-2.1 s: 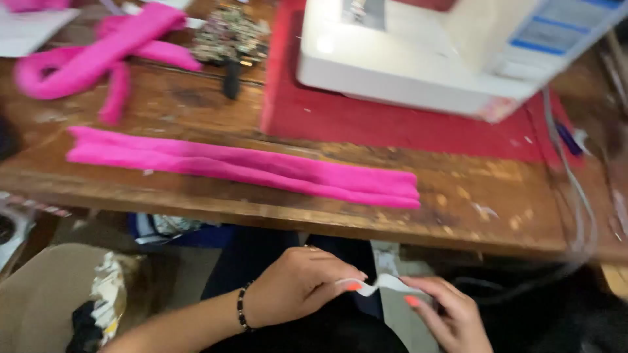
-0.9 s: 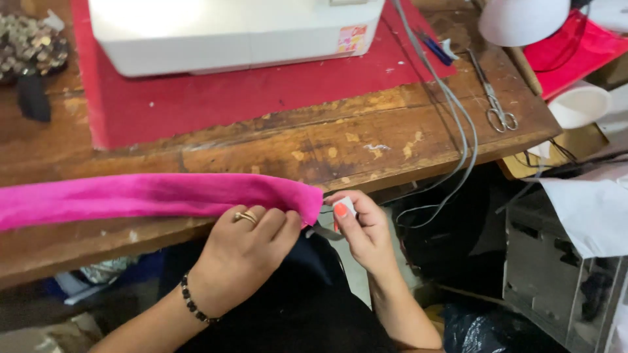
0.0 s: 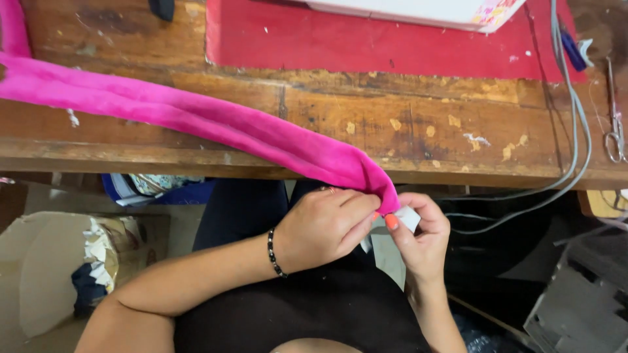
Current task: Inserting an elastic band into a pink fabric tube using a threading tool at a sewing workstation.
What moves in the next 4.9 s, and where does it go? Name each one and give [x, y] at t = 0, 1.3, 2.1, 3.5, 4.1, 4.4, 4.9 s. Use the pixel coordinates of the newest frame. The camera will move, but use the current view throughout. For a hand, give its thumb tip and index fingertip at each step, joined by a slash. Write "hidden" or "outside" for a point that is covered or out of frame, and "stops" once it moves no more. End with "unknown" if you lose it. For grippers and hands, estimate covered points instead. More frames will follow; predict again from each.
pink fabric tube: [201, 118] [219, 129] [206, 123] [211, 118] [203, 116] [193, 117] [194, 118]
white elastic band: [406, 219] [412, 233] [400, 208] [394, 209] [409, 219] [404, 212] [414, 210]
left hand: [377, 217]/[380, 205] [388, 196]/[392, 190] [378, 202]/[386, 203] [388, 207]/[398, 199] [392, 226]/[411, 220] [395, 230]/[408, 233] [402, 228]/[396, 228]
right hand: [383, 215]/[389, 202] [435, 211]/[424, 199] [405, 185]/[420, 199] [391, 207]/[395, 201] [386, 217]/[401, 202] [379, 206]/[390, 195] [387, 203]/[396, 195]

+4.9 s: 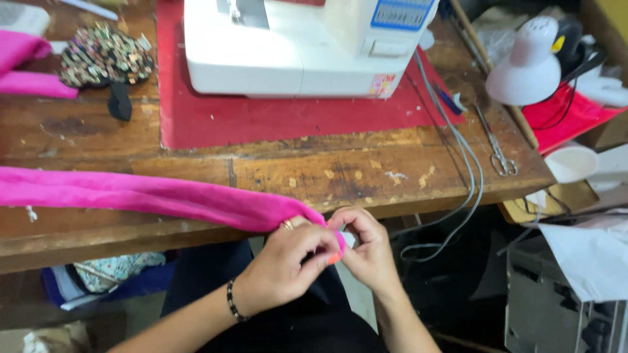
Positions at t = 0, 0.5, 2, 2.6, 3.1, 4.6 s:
pink fabric tube: [147, 194] [189, 202] [145, 151] [141, 154] [146, 156] [169, 145]
white elastic band: [347, 239] [342, 271] [301, 106] [295, 109] [298, 111] hidden
left hand: [337, 255]/[332, 256] [343, 261]/[346, 200] [275, 110]/[278, 101] [271, 104]/[273, 110] [271, 113]/[279, 116] [270, 129]/[273, 111]
right hand: [325, 238]/[331, 230] [330, 254]/[349, 228] [279, 108]/[283, 86] [273, 117]/[272, 85] [276, 119]/[274, 88] [271, 128]/[278, 116]

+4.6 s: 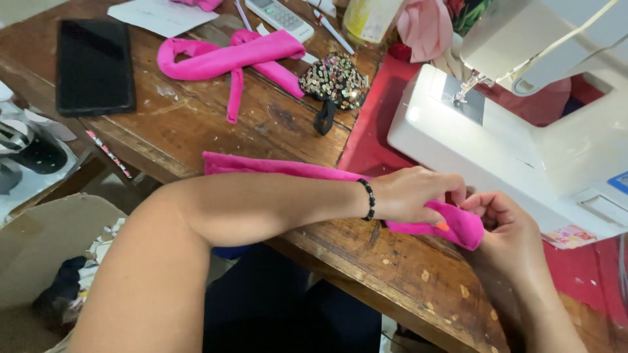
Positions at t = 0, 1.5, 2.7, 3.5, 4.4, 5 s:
pink fabric tube: [339, 175] [327, 168] stops
white elastic band: hidden [511, 227] [443, 209] [451, 209] [465, 180] [465, 204]
white and red pen: [334, 31] [504, 121] [462, 185] [488, 179] [507, 199] [453, 180]
left hand: [442, 220]/[455, 205] [465, 118]/[484, 107] [439, 195]/[464, 187] [431, 197]/[452, 188] [459, 188]/[479, 164] [465, 190]/[470, 185]
right hand: [442, 219]/[458, 213] [556, 160]/[554, 159] [450, 203]/[456, 199] [436, 203]/[438, 201] [502, 181]/[472, 187] [457, 221]/[486, 176]

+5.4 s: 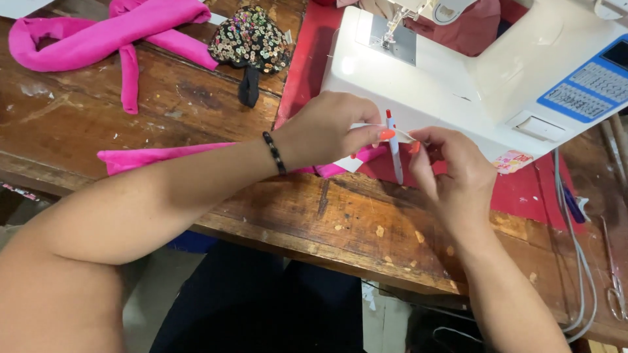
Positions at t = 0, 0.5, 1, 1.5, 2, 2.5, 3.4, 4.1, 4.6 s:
white elastic band: [368, 132] [409, 134] [392, 154] [388, 144] [315, 167] [372, 145] [368, 170] [377, 138] [411, 148]
white and red pen: [394, 149] [415, 123] [385, 157] [370, 167] [340, 167] [348, 171] [367, 180] [387, 151] [382, 175]
left hand: [387, 130]/[374, 141] [397, 133]/[414, 136] [400, 166]/[396, 169] [391, 152]/[387, 150] [380, 162]/[376, 160] [384, 151]/[390, 141] [401, 160]/[415, 157] [384, 142]/[389, 142] [391, 160]/[386, 165]
right hand: [418, 143]/[415, 134] [415, 148]/[398, 148] [422, 147]/[423, 129] [393, 158]/[402, 152] [386, 170]/[388, 172] [400, 153]/[406, 151] [410, 154]/[419, 147] [426, 131]/[433, 132] [441, 126]/[442, 127]

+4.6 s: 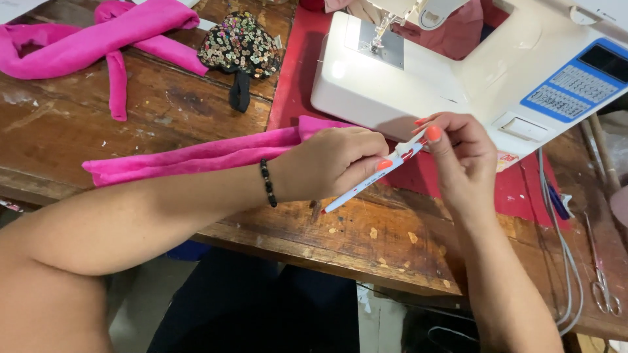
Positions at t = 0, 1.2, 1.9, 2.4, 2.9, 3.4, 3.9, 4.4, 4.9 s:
pink fabric tube: [226, 153] [235, 142] [253, 159] [268, 164] [276, 164] [269, 163] [288, 168] [304, 172] [299, 170]
white elastic band: [402, 150] [457, 173] [434, 229] [439, 229] [435, 223] [457, 309] [351, 310] [399, 276] [368, 277]
white and red pen: [375, 176] [505, 134] [407, 241] [414, 233] [418, 246] [464, 337] [423, 304] [430, 272] [431, 259]
left hand: [383, 161]/[378, 167] [329, 165]/[318, 155] [364, 210]/[353, 202] [373, 212]/[345, 227] [358, 230]/[349, 237] [336, 242]/[339, 263] [387, 267]/[373, 265] [418, 230]/[396, 245] [391, 225]/[420, 214]
right hand: [430, 128]/[431, 129] [506, 146]/[502, 132] [426, 259]/[427, 244] [437, 257]/[436, 240] [437, 263]/[438, 259] [467, 349]/outside [452, 329]/[443, 312] [443, 297]/[447, 274] [450, 273]/[435, 258]

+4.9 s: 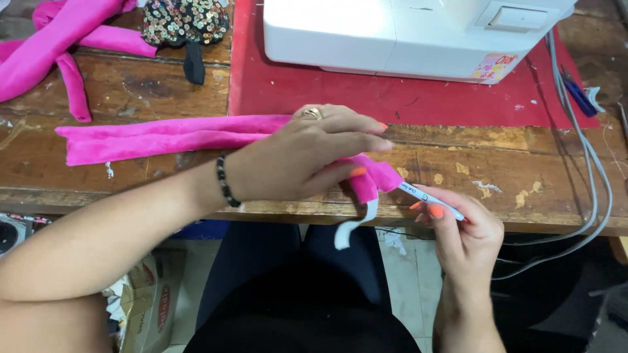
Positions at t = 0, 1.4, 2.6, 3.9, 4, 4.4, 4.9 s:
pink fabric tube: [231, 131] [205, 117] [202, 119] [200, 118] [205, 118] [260, 116] [212, 108]
white elastic band: [355, 224] [410, 53] [400, 80] hidden hidden hidden [400, 86]
white and red pen: [417, 193] [368, 30] hidden hidden hidden hidden hidden
left hand: [359, 168]/[387, 149] [339, 48]/[348, 46] [344, 89]/[339, 89] [345, 69]/[346, 82] [347, 65]/[345, 81] [315, 81]/[328, 85] [338, 74]/[340, 89]
right hand: [436, 204]/[423, 191] [395, 46]/[389, 39] [382, 71]/[383, 70] [354, 84]/[353, 67] [351, 89]/[357, 62] [408, 41]/[405, 33] [358, 77]/[370, 59]

